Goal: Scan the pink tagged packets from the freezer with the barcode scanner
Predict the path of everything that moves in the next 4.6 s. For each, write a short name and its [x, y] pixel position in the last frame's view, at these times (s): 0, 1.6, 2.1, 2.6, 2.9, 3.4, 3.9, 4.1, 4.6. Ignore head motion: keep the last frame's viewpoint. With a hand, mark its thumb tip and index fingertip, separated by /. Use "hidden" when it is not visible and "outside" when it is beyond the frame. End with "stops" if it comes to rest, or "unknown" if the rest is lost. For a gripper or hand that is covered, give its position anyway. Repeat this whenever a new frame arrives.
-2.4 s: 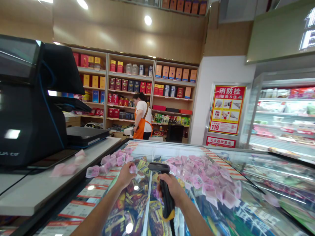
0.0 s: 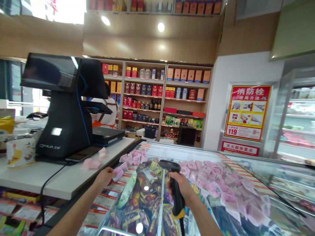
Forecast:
black and yellow barcode scanner: [175, 187] [215, 182] [198, 184] [176, 184] [173, 186] [179, 188] [197, 181] [212, 180] [208, 181]
pink tagged packet: [118, 174] [182, 166] hidden hidden hidden hidden hidden hidden hidden
pink tagged packet: hidden hidden hidden [130, 163] [139, 163] [150, 161] [163, 166] [174, 171] hidden
left hand: [118, 172]/[115, 173] [183, 165]/[182, 165] [141, 163]/[140, 156] [131, 161]/[131, 160] [143, 166]/[140, 158] [154, 165]/[149, 155] [167, 171]/[164, 162] [176, 175]/[174, 167] unknown
right hand: [171, 172]/[170, 179] [211, 170]/[210, 174] [193, 170]/[192, 176] [171, 170]/[170, 178] [170, 170]/[168, 177] [175, 173]/[173, 179] [193, 169]/[191, 174] [207, 168]/[206, 173] [204, 169]/[203, 174]

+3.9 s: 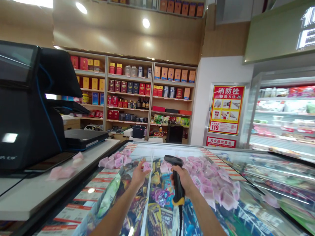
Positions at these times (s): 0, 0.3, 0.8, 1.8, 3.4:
black and yellow barcode scanner: [177, 179] [192, 176] [188, 177] [168, 184] [190, 176]
pink tagged packet: [147, 167] [158, 170] hidden hidden hidden
pink tagged packet: hidden hidden hidden [124, 168] [152, 169]
left hand: [151, 171]/[148, 162] [160, 175]/[158, 167] unknown
right hand: [174, 167]/[172, 172] [187, 164]/[187, 169] [184, 166]/[184, 170] [164, 170]/[163, 176] [186, 164]/[185, 169]

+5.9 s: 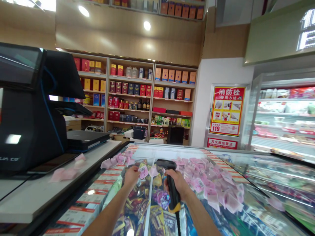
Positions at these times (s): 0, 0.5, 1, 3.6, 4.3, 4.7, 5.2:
black and yellow barcode scanner: [171, 184] [189, 179] [190, 180] [164, 174] [84, 174] [92, 172] [96, 190]
bunch of pink tagged packets: [118, 160] [118, 160] [118, 160] [118, 160] [118, 159] [117, 169] [115, 189]
right hand: [167, 171]/[166, 177] [186, 166]/[185, 172] [186, 167]/[184, 172] [161, 163]/[159, 169] [124, 148]/[129, 146] unknown

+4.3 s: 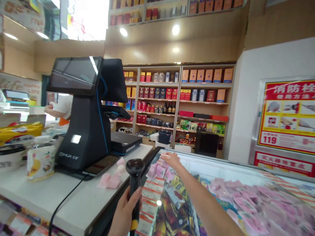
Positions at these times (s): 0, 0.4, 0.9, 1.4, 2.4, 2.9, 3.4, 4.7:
black and yellow barcode scanner: [134, 190] [142, 188] [154, 224] [153, 199] [160, 203] [208, 226] outside outside
bunch of pink tagged packets: [160, 170] [163, 186] [170, 222] outside stops
pink tagged packet: hidden hidden hidden hidden [183, 203] [228, 207] [233, 208] hidden
left hand: [142, 187]/[140, 194] [150, 193]/[149, 191] [165, 229]/[161, 226] [160, 203]/[159, 197] [168, 209]/[166, 204] [216, 212]/[217, 226] outside outside

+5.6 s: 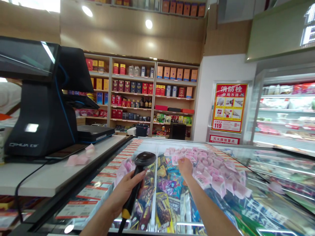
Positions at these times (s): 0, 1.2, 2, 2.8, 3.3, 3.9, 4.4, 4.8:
black and yellow barcode scanner: [138, 180] [123, 187] [131, 187] [88, 189] [103, 187] [132, 187] [120, 187] [85, 189]
pink tagged packet: hidden [160, 157] [169, 158] hidden hidden hidden hidden hidden
pink tagged packet: hidden hidden hidden [120, 174] [125, 175] [166, 158] hidden hidden
left hand: [146, 171]/[144, 182] [133, 180]/[129, 193] [140, 175]/[137, 187] [102, 177]/[101, 184] [114, 176]/[112, 183] [141, 183]/[137, 192] [131, 178]/[127, 189] [100, 181]/[96, 188]

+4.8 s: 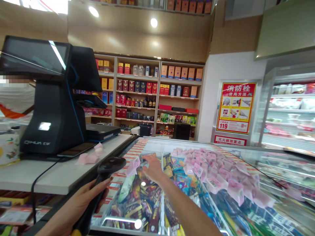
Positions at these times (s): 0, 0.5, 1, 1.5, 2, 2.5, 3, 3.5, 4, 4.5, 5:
black and yellow barcode scanner: [100, 189] [111, 192] [144, 187] [147, 187] [107, 183] [112, 175] [151, 172] [160, 171] [195, 162] [198, 160] [186, 169]
pink tagged packet: hidden [156, 159] [173, 160] [173, 160] hidden hidden hidden hidden hidden hidden hidden
pink tagged packet: hidden [137, 162] [137, 162] [137, 162] [137, 162] [151, 155] [180, 155] [182, 152] hidden hidden hidden
pink tagged packet: hidden hidden hidden hidden hidden hidden hidden hidden hidden [179, 163] [157, 156]
left hand: [114, 181]/[110, 187] [123, 182]/[119, 193] [153, 183]/[150, 192] [156, 174]/[152, 185] [120, 171]/[117, 180] [123, 168]/[121, 176] [160, 169]/[156, 182] [169, 164]/[165, 173] [191, 157]/[191, 156] [178, 166]/[177, 166] [155, 156]/[153, 154]
right hand: [145, 167]/[142, 159] [157, 159]/[156, 158] [175, 157]/[171, 158] [176, 156]/[173, 157] [164, 163]/[161, 155] [152, 156]/[152, 155] [181, 155]/[178, 156] [180, 158]/[180, 156] [194, 151]/[188, 154] [196, 152]/[193, 157] [185, 159]/[182, 167]

